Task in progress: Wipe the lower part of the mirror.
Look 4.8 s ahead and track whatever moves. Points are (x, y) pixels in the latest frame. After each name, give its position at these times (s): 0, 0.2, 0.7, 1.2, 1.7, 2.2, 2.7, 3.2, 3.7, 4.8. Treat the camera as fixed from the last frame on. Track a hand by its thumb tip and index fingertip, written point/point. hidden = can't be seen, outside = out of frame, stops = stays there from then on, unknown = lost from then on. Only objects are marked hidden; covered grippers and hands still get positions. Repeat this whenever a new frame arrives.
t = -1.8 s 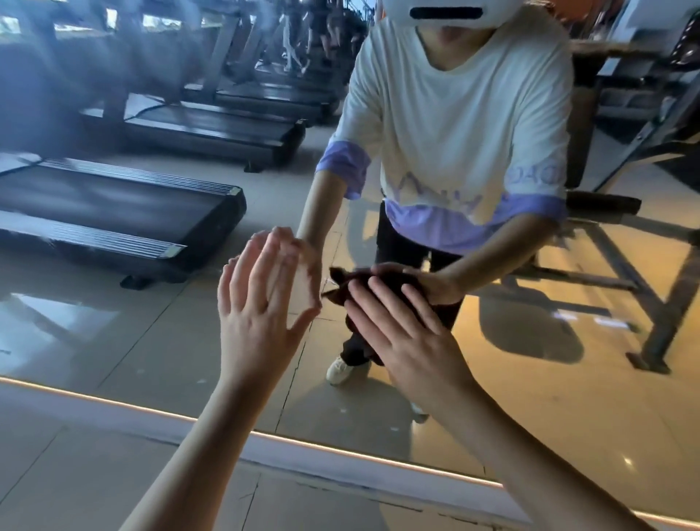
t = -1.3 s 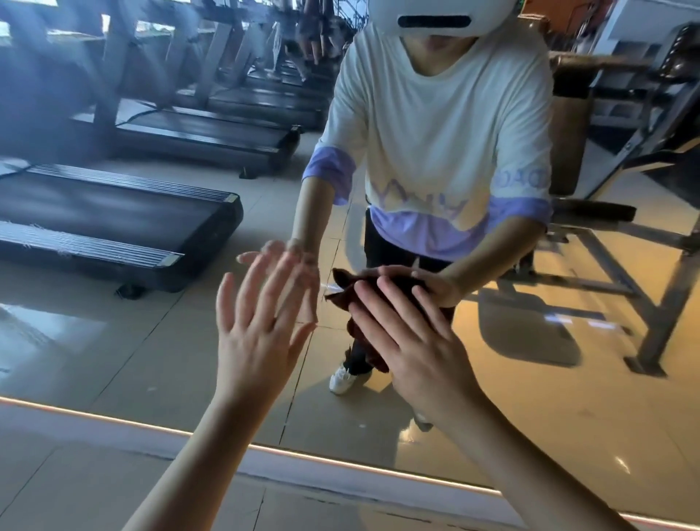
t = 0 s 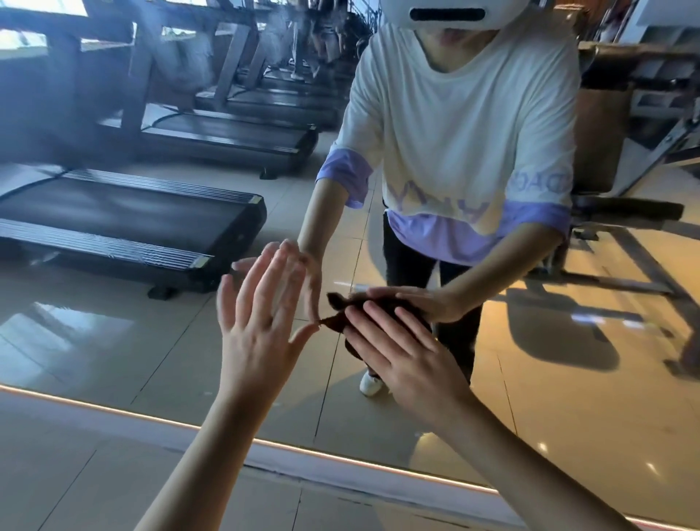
dark brown cloth: (377, 323) (401, 269) (384, 261) (378, 269) (354, 285) (313, 289) (274, 303) (246, 297) (223, 284) (181, 288)
left hand: (318, 314)/(291, 258) (295, 319)/(264, 259) (298, 312)/(262, 261) (292, 314)/(259, 259) (266, 312)/(226, 260) (258, 303)/(215, 264) (222, 306)/(167, 267) (218, 303)/(160, 262) (193, 302)/(140, 260) (150, 295)/(104, 253)
right hand: (377, 344)/(351, 315) (408, 281)/(394, 235) (384, 276)/(386, 222) (375, 278)/(368, 233) (360, 297)/(369, 256) (308, 301)/(327, 262) (272, 312)/(265, 282) (242, 305)/(227, 278) (228, 291)/(209, 263) (184, 296)/(174, 268)

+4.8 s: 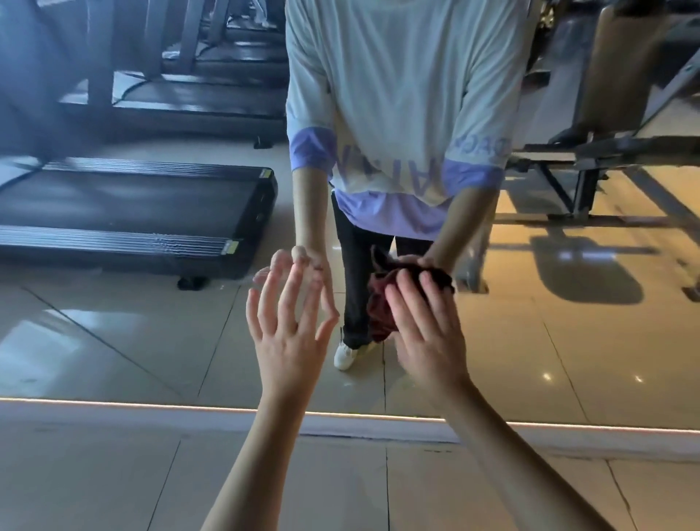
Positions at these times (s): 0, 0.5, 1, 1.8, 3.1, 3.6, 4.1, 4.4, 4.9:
dark brown cloth: (404, 297) (359, 303) (339, 293) (289, 297) (255, 292) (230, 297) (227, 287) (217, 294) (228, 292)
left hand: (332, 304)/(311, 269) (315, 302)/(304, 271) (276, 302)/(229, 265) (243, 299)/(201, 266) (204, 295)/(158, 259) (195, 291)/(150, 256) (185, 292)/(151, 260) (165, 292)/(127, 258) (169, 298)/(130, 259)
right hand: (405, 304)/(394, 276) (358, 312)/(336, 287) (344, 299)/(319, 272) (290, 308)/(266, 283) (257, 305)/(235, 277) (229, 312)/(206, 286) (226, 293)/(205, 267) (212, 308)/(195, 283) (229, 304)/(207, 280)

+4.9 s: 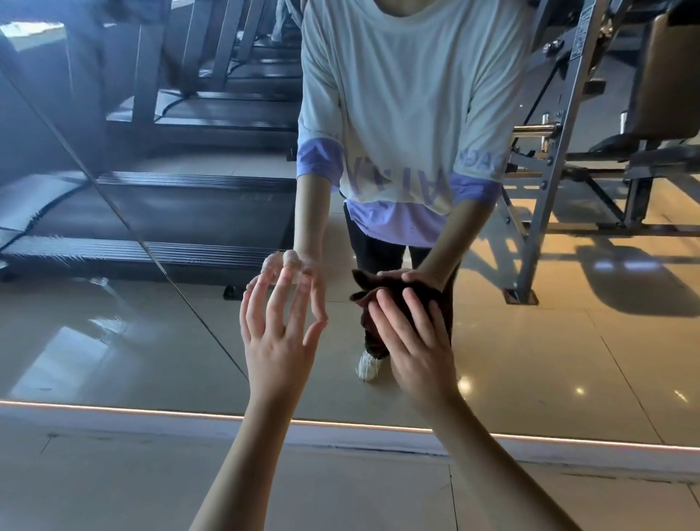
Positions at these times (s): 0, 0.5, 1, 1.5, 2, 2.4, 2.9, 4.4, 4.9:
dark brown cloth: (397, 308) (370, 303) (361, 286) (343, 264) (334, 272) (329, 282) (344, 279) (320, 303) (308, 279)
left hand: (317, 312)/(299, 274) (301, 309)/(277, 273) (293, 308)/(260, 271) (280, 306)/(238, 268) (277, 305)/(234, 269) (267, 307)/(238, 270) (273, 287)/(247, 247) (266, 295)/(242, 260) (240, 302)/(221, 274)
right hand: (396, 319)/(376, 295) (365, 316)/(343, 293) (357, 295)/(338, 270) (343, 272)/(323, 244) (331, 282)/(307, 256) (331, 290)/(309, 263) (351, 287)/(337, 255) (314, 316)/(296, 290) (311, 288)/(294, 261)

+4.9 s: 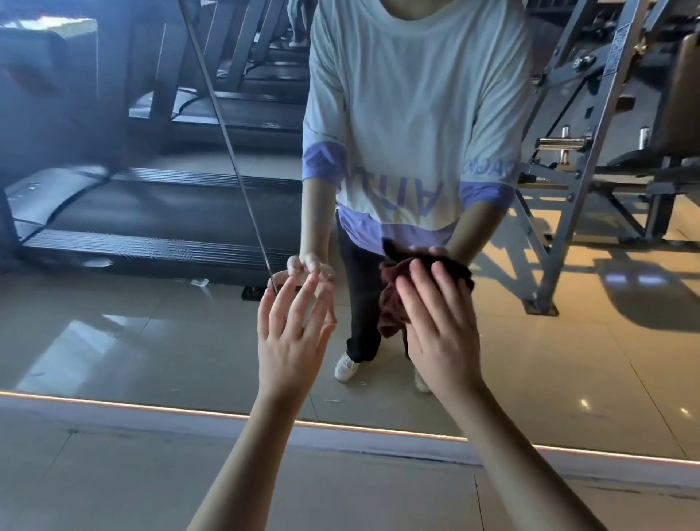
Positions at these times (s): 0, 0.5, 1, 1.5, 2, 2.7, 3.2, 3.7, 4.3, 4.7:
dark brown cloth: (420, 289) (396, 282) (332, 289) (296, 303) (280, 297) (241, 300) (226, 289) (196, 283) (175, 266) (141, 276)
left hand: (327, 308)/(322, 280) (303, 306)/(279, 267) (277, 301)/(252, 266) (261, 302)/(242, 272) (222, 306)/(175, 262) (173, 301)/(152, 270) (161, 303)/(130, 269) (133, 304)/(112, 274) (100, 301)/(87, 269) (73, 297)/(57, 261)
right hand: (421, 298)/(406, 270) (398, 289)/(388, 258) (321, 303)/(304, 276) (287, 325)/(267, 301) (273, 309)/(253, 289) (236, 311)/(217, 288) (227, 295)/(209, 269) (196, 291)/(180, 267) (179, 277)/(164, 247) (141, 284)/(122, 256)

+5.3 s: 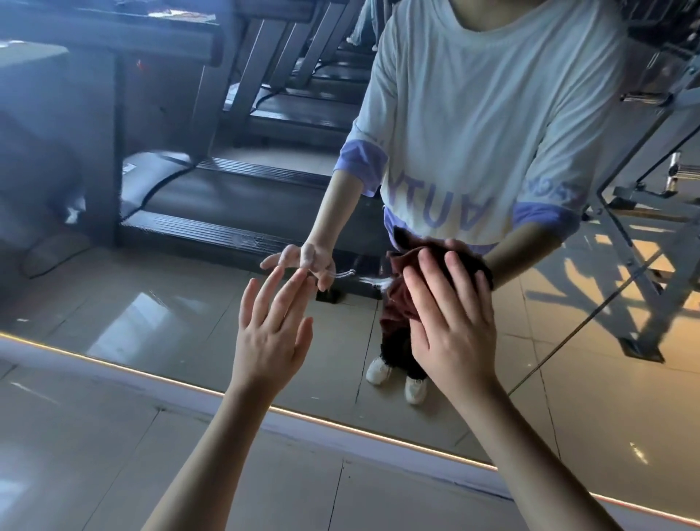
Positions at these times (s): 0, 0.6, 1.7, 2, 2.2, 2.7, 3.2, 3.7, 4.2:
dark brown cloth: (431, 285) (367, 307) (347, 280) (352, 276) (346, 278) (319, 312) (349, 271) (319, 273) (358, 284)
left hand: (304, 312)/(306, 274) (289, 300)/(295, 265) (281, 298)/(293, 266) (258, 287)/(261, 253) (256, 287)/(262, 251) (262, 289)/(263, 254) stops
right hand: (425, 293)/(413, 259) (359, 317)/(342, 289) (334, 291)/(333, 257) (346, 286)/(346, 255) (337, 287)/(328, 258) (332, 301)/(342, 272) (326, 274)/(357, 238) (293, 265)/(313, 242) (336, 283)/(353, 254)

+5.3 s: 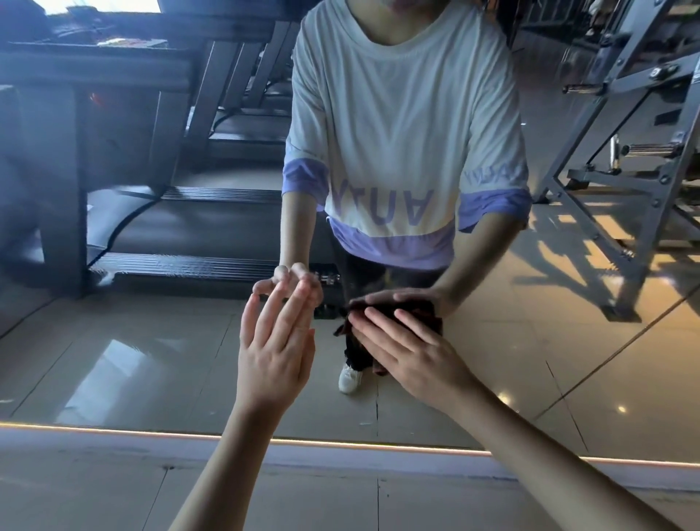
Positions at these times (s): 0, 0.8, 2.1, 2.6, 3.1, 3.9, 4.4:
dark brown cloth: (394, 327) (372, 304) (295, 281) (291, 292) (267, 310) (215, 306) (197, 301)
left hand: (305, 321)/(310, 282) (276, 323)/(273, 284) (216, 320)/(214, 282) (215, 321)/(212, 282) (180, 326)/(178, 285) (139, 307)/(77, 269) (132, 304)/(74, 269)
right hand: (379, 345)/(355, 316) (356, 321)/(333, 288) (288, 288)/(267, 255) (276, 302)/(256, 276) (250, 326)/(225, 302) (202, 323)/(176, 302) (187, 313)/(160, 292)

